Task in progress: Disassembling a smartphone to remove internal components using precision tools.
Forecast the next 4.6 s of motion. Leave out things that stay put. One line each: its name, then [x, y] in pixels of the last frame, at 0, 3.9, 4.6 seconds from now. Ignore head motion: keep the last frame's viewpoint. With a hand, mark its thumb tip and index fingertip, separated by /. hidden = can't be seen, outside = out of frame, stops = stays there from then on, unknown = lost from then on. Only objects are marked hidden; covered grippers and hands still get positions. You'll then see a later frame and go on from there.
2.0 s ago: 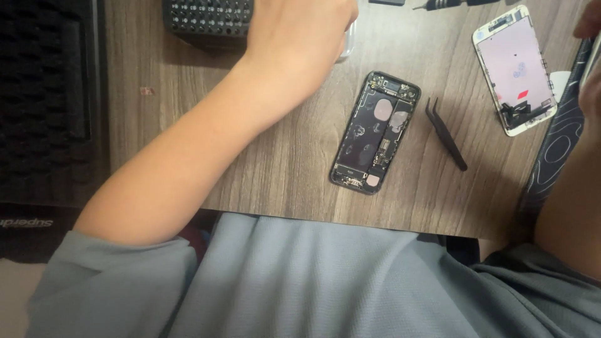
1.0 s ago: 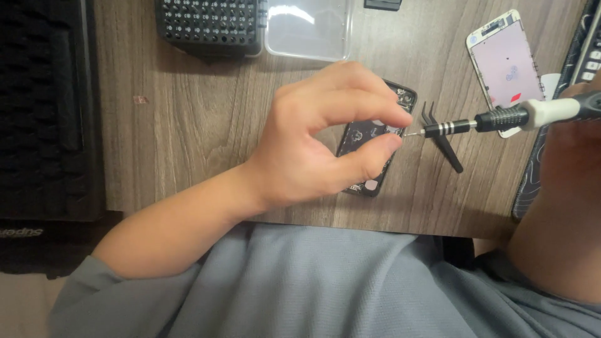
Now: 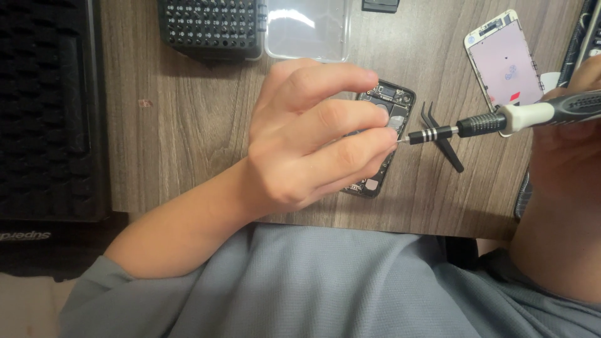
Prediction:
black and white precision screwdriver: [516, 117] [434, 173] [430, 176]
left hand: [383, 141]/[386, 138] [355, 159]/[369, 163] [352, 159]/[364, 167]
right hand: [593, 112]/[600, 131] [511, 190]/[491, 177] [491, 197]/[480, 177]

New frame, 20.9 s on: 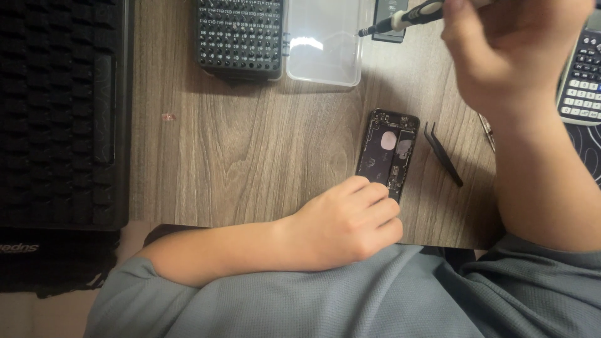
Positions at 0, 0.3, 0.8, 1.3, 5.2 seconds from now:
black and white precision screwdriver: hidden [503, 58] [475, 125] [471, 134] hidden
left hand: [390, 214]/[377, 229] [371, 200]/[377, 202] [379, 193]/[385, 179] [380, 192]/[378, 179] [384, 226]/[384, 214]

